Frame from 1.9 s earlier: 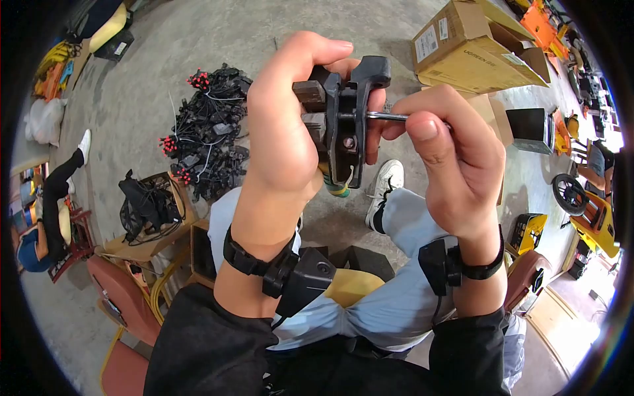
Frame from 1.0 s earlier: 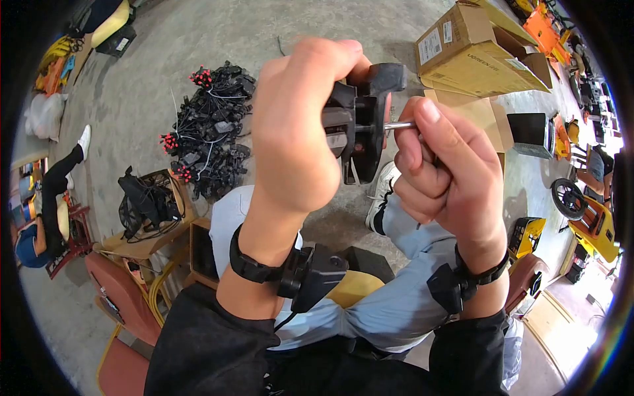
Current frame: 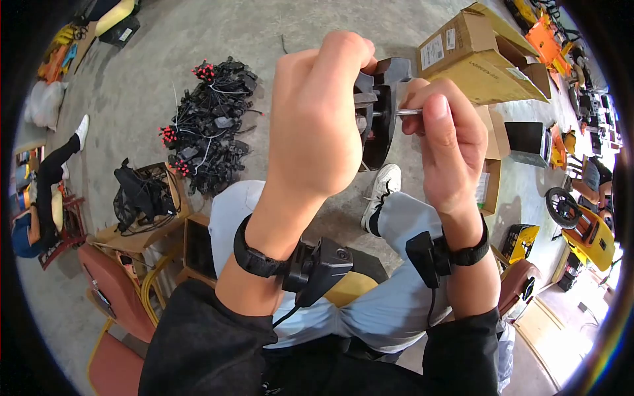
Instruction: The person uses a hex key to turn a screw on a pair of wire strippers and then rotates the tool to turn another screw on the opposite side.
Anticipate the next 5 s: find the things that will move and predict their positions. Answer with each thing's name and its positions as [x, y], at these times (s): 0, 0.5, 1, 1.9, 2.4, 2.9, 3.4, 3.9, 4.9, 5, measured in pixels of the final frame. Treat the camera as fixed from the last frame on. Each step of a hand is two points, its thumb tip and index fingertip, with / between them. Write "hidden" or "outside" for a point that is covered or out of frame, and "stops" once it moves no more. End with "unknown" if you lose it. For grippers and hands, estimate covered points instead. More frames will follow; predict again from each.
green and yellow handled pliers with black head assembly: [378, 117] [377, 116] [381, 113] [367, 118] [367, 117] [370, 117] [348, 117] [359, 126] stops
silver hex key: [416, 112] [409, 112] [415, 108] [419, 112] [409, 113] [401, 111] [430, 102] [415, 123] stops
left hand: [375, 55]/[371, 74] [367, 57]/[366, 66] [369, 74]/[367, 68] [356, 41]/[376, 75] [361, 43]/[373, 79] [364, 51]/[366, 68] [337, 27]/[373, 93] [353, 37]/[381, 107] [350, 30]/[386, 95] [348, 32]/[383, 96]
right hand: [432, 97]/[409, 119] [427, 90]/[404, 123] [434, 87]/[423, 134] [402, 118]/[401, 106] [390, 126]/[396, 102] [410, 102]/[396, 124] [451, 88]/[420, 129] [437, 127]/[410, 123] [443, 97]/[404, 131] [445, 104]/[408, 119]

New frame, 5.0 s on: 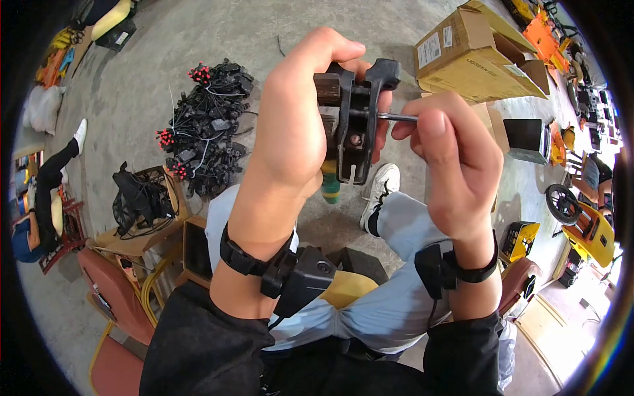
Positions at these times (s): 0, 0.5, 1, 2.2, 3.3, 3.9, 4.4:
green and yellow handled pliers with black head assembly: [351, 124] [354, 129] [360, 137] [362, 135] [357, 136] [348, 121] [359, 134]
silver hex key: [407, 119] [415, 123] [423, 126] [417, 134] [412, 141] [435, 121] [415, 134]
left hand: [337, 32]/[375, 97] [353, 41]/[377, 91] [363, 45]/[389, 99] [357, 42]/[398, 92] [354, 42]/[393, 102] [321, 26]/[368, 99] [356, 43]/[390, 95]
right hand: [439, 104]/[401, 119] [447, 106]/[393, 129] [458, 107]/[403, 131] [417, 136]/[418, 121] [409, 147]/[412, 123] [471, 125]/[426, 120] [427, 138]/[410, 131]

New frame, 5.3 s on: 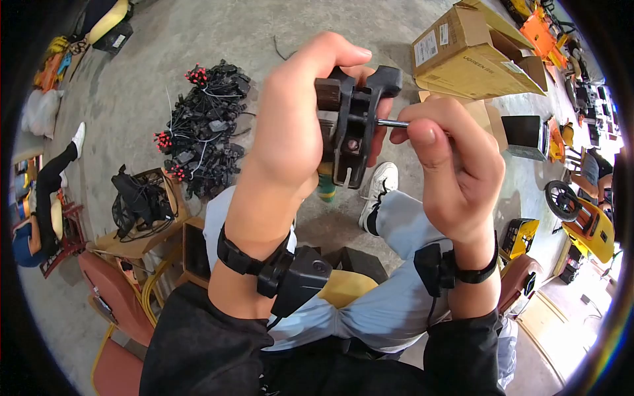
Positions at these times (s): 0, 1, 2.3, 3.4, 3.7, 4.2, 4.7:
green and yellow handled pliers with black head assembly: [349, 129] [342, 125] [354, 126] [348, 125] [361, 128] [384, 190] [380, 239]
silver hex key: [400, 124] [397, 126] [402, 121] [401, 120] [403, 122] [503, 142] [475, 206]
left hand: [341, 42]/[371, 89] [336, 39]/[371, 92] [347, 41]/[367, 92] [332, 35]/[377, 98] [359, 41]/[377, 89] [376, 38]/[438, 161] [312, 159]/[347, 250]
right hand: [414, 124]/[398, 125] [407, 130]/[403, 130] [424, 101]/[408, 152] [419, 122]/[402, 126] [421, 110]/[409, 125] [475, 106]/[494, 147] [417, 248]/[416, 219]

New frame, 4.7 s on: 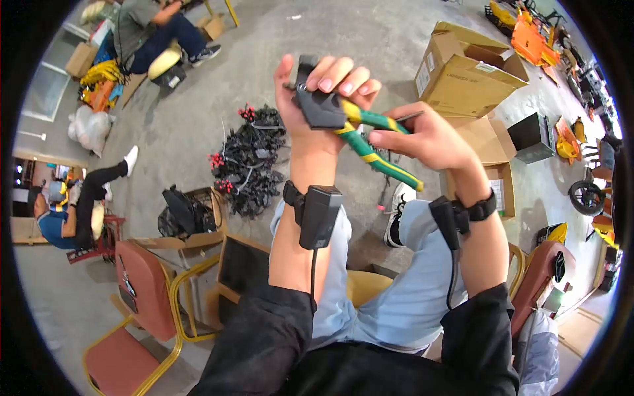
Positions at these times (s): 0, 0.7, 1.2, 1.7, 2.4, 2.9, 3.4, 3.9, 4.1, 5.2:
green and yellow handled pliers with black head assembly: [337, 116] [315, 112] [297, 137] [314, 208] [317, 207] [332, 121] [330, 126] [333, 125] [338, 120] [343, 126]
silver hex key: [408, 117] [377, 127] [358, 171] [354, 179] [347, 183] [378, 64] [373, 107] [369, 107] [378, 104] [384, 112]
left hand: [293, 58]/[308, 90] [283, 93]/[315, 67] [288, 129]/[304, 92] [315, 213]/[340, 177] [326, 221]/[336, 205] [347, 105]/[354, 101] [347, 142]/[346, 127] [354, 142]/[349, 128] [358, 138]/[355, 123] [361, 144]/[358, 127]
right hand: [373, 141]/[381, 142] [341, 133]/[352, 151] [324, 169]/[336, 188] [365, 179]/[352, 164] [354, 187]/[355, 179] [388, 72]/[383, 75] [377, 112]/[373, 105] [371, 108]/[367, 101] [383, 107]/[380, 103] [388, 115]/[382, 105]

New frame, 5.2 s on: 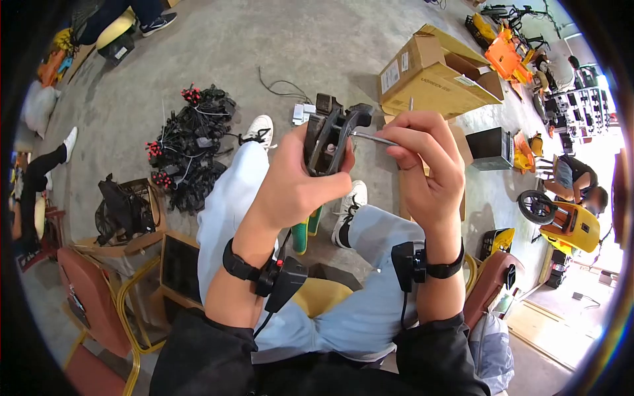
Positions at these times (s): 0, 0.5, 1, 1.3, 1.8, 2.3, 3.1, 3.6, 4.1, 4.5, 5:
silver hex key: [385, 142] [385, 147] [384, 149] [384, 139] [385, 138] [381, 141] [380, 142] [378, 143] [375, 146] [373, 148] [384, 134]
left hand: [348, 179]/[345, 154] [348, 177]/[346, 152] [344, 178]/[351, 155] [349, 176]/[347, 146] [346, 177]/[346, 146] [347, 166]/[345, 152] [351, 174]/[343, 153] [348, 171]/[344, 154] [344, 168]/[335, 153] [341, 170]/[336, 155] [348, 175]/[339, 150]
right hand: [389, 146]/[386, 135] [388, 151]/[385, 137] [392, 155]/[386, 139] [389, 144]/[382, 140] [391, 144]/[386, 140] [385, 148]/[384, 137] [392, 146]/[378, 158] [385, 150]/[381, 145] [380, 152]/[377, 142] [382, 151]/[378, 140] [390, 150]/[377, 155]

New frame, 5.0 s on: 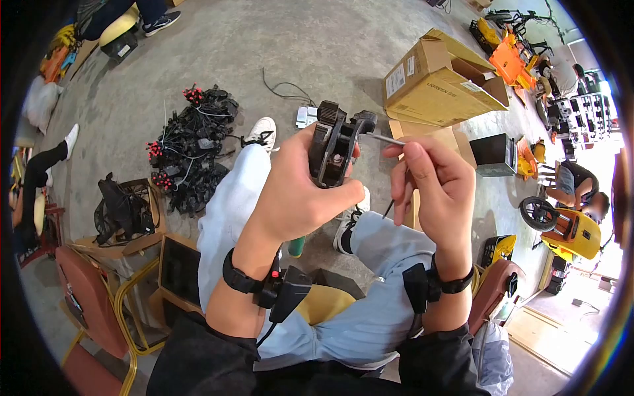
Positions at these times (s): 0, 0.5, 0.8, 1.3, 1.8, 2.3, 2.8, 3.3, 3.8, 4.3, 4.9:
silver hex key: [396, 143] [387, 153] [387, 159] [399, 140] [386, 151] [384, 151] [385, 149] [382, 155] [387, 145] [383, 147] [381, 148]
right hand: [402, 159]/[388, 164] [390, 163]/[389, 150] [389, 168]/[389, 152] [400, 159]/[392, 162] [393, 161]/[391, 148] [395, 158]/[390, 148] [392, 156]/[387, 150] [395, 161]/[386, 147] [393, 156]/[388, 152] [391, 156]/[384, 152] [390, 154]/[387, 144]

